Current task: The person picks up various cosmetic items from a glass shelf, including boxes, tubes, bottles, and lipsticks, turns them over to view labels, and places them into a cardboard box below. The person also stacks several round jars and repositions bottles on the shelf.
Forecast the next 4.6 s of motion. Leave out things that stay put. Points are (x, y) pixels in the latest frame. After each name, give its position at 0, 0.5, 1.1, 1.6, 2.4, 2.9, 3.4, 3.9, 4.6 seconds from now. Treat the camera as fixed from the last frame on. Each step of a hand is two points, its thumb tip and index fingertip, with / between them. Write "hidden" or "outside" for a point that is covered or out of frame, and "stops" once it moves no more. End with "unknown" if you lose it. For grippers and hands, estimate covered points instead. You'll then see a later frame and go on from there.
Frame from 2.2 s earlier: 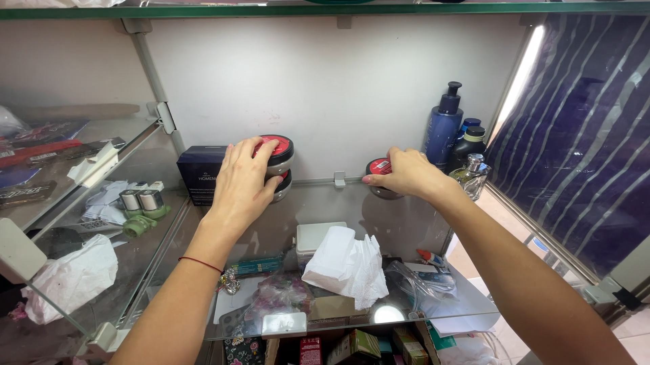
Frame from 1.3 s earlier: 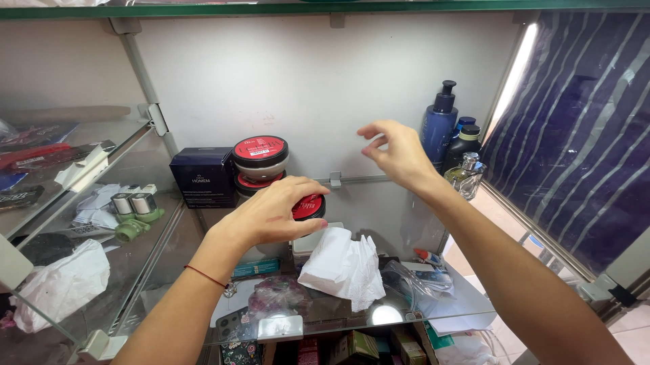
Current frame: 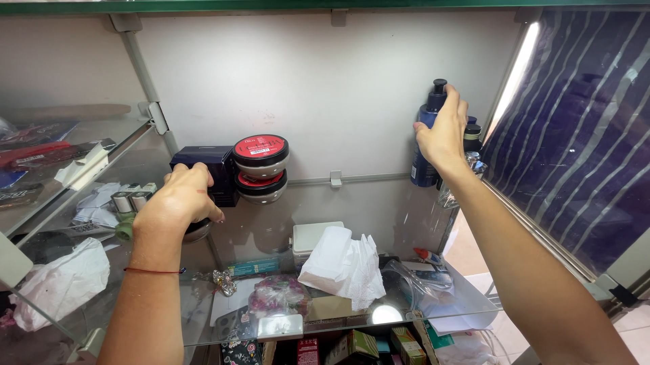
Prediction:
round jar with red lid: (195, 226) (203, 222) (187, 211) stops
tall navy pump bottle: (429, 137) (393, 145) (324, 170) (312, 170) (264, 173) (230, 170) (227, 170) stops
black Kaiak bottle: (471, 140) (471, 140) (471, 140) (471, 140) (471, 140) (447, 162) (448, 163) (408, 165) (353, 170)
left hand: (221, 224)/(209, 188) (240, 195)/(214, 185) (333, 212)/(309, 152) (330, 212)/(303, 158) (282, 212)/(269, 178) (247, 208)/(221, 179) (251, 180)/(199, 144) (226, 121)/(178, 70) (274, 144)/(281, 144)
right hand: (419, 125)/(449, 86) (380, 134)/(399, 95) (322, 168)/(331, 127) (314, 195)/(308, 144) (422, 151)/(436, 134) (445, 140)/(463, 130) (442, 144)/(468, 126) (391, 147)/(418, 131) (356, 169)/(356, 133)

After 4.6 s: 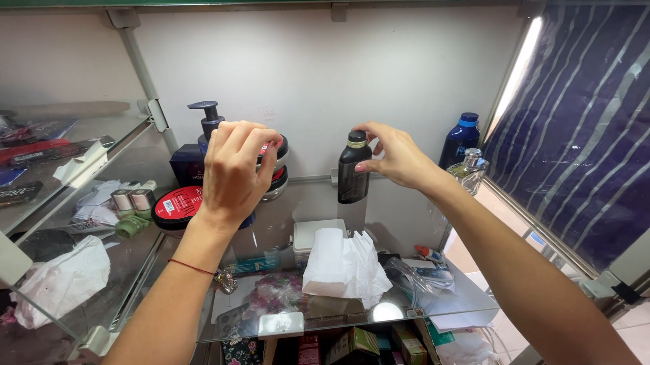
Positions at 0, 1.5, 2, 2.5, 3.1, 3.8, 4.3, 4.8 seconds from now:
black Kaiak bottle: (353, 169) (307, 145) stops
clear glass perfume bottle: (466, 174) (466, 174) (466, 174) (461, 182) (364, 186) (323, 181) (313, 176) (315, 175)
left hand: (273, 143)/(280, 142) (322, 211)/(319, 186) (319, 209)/(315, 184) (320, 185)/(324, 169) (311, 178)/(317, 170) (322, 217)/(324, 201) (313, 213)/(314, 189) (309, 182)/(314, 172)
right hand: (356, 167)/(356, 131) (325, 186)/(319, 149) (414, 154)/(415, 132) (465, 174)/(461, 160) (361, 170)/(360, 154) (338, 184)/(343, 158) (331, 180)/(331, 159) (433, 109)/(461, 86)

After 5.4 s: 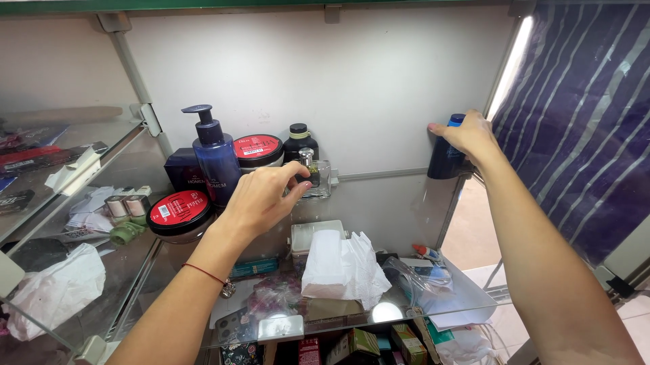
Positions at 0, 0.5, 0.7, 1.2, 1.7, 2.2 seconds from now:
small blue bottle with light blue collar: (447, 150) (372, 172) (338, 183) (291, 194) (282, 196) (278, 197)
left hand: (302, 185)/(308, 176) (300, 186)/(307, 174) (309, 184)/(305, 147) (305, 184)/(307, 155) (275, 193)/(282, 187) (272, 188)/(284, 179)
right hand: (431, 125)/(464, 121) (354, 171)/(370, 151) (336, 190)/(337, 160) (303, 201)/(305, 185) (307, 190)/(297, 179) outside

